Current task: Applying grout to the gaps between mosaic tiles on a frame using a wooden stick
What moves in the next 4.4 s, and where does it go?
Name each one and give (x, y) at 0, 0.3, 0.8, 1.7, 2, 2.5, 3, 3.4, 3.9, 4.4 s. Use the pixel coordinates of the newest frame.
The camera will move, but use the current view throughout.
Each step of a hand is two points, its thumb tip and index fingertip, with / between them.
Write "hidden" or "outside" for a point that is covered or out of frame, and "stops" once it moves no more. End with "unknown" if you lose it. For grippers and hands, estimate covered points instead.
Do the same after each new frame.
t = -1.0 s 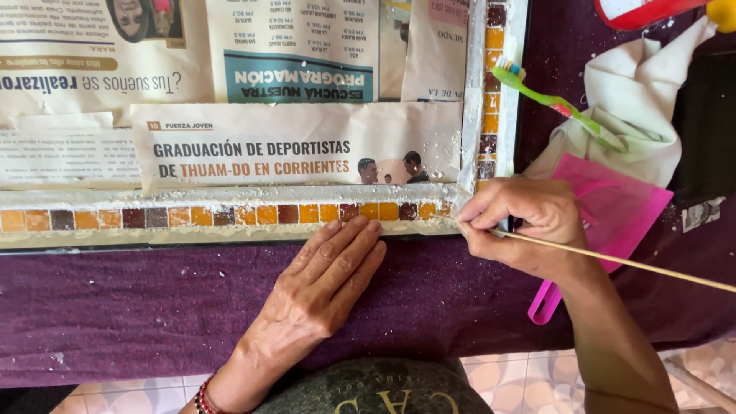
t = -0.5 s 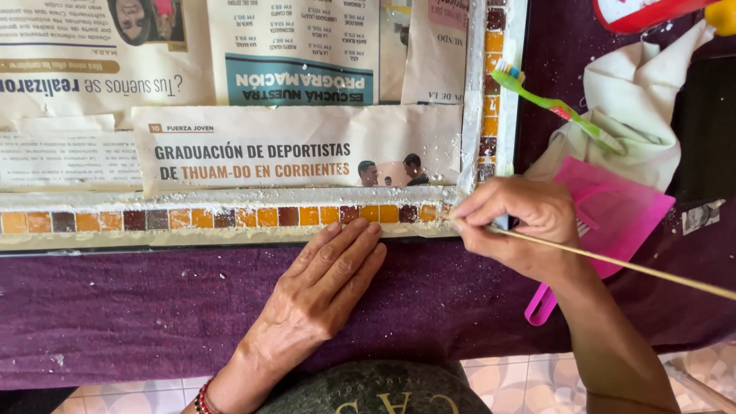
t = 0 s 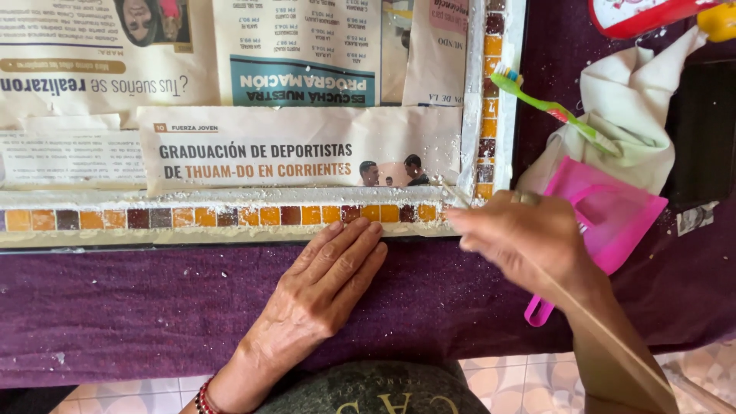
thin wooden stick: (559, 287) (469, 310) (504, 308) (512, 312) (498, 315) (516, 317) (604, 290) (597, 264) stops
right hand: (457, 237)/(457, 222) (411, 294)/(441, 263) (439, 283)/(473, 260) (450, 289)/(480, 267) (431, 287)/(458, 262) (447, 281)/(473, 262) (478, 227)/(485, 220) (465, 223)/(489, 229) stops

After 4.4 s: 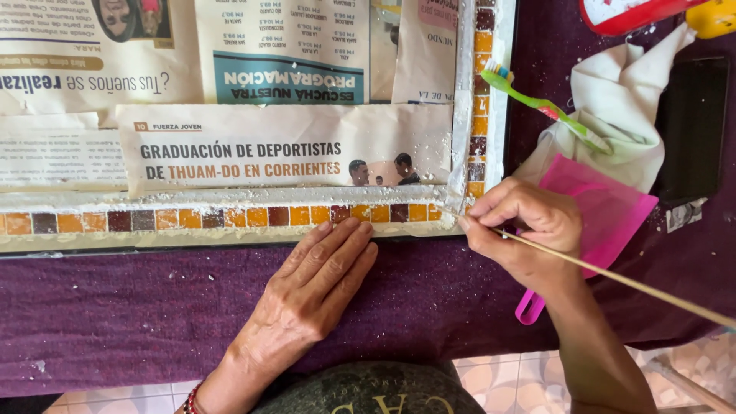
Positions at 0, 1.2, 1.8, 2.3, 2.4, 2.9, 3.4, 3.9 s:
thin wooden stick: (589, 266) (589, 265) (583, 269) (605, 276) (560, 295) (531, 323) (532, 311) (514, 312)
right hand: (458, 223)/(483, 230) (454, 222)/(475, 226) (448, 223)/(469, 225) (509, 222)/(508, 222) (519, 232)/(497, 227) (474, 283)/(505, 269) (476, 275)/(494, 267) (470, 283)/(466, 265)

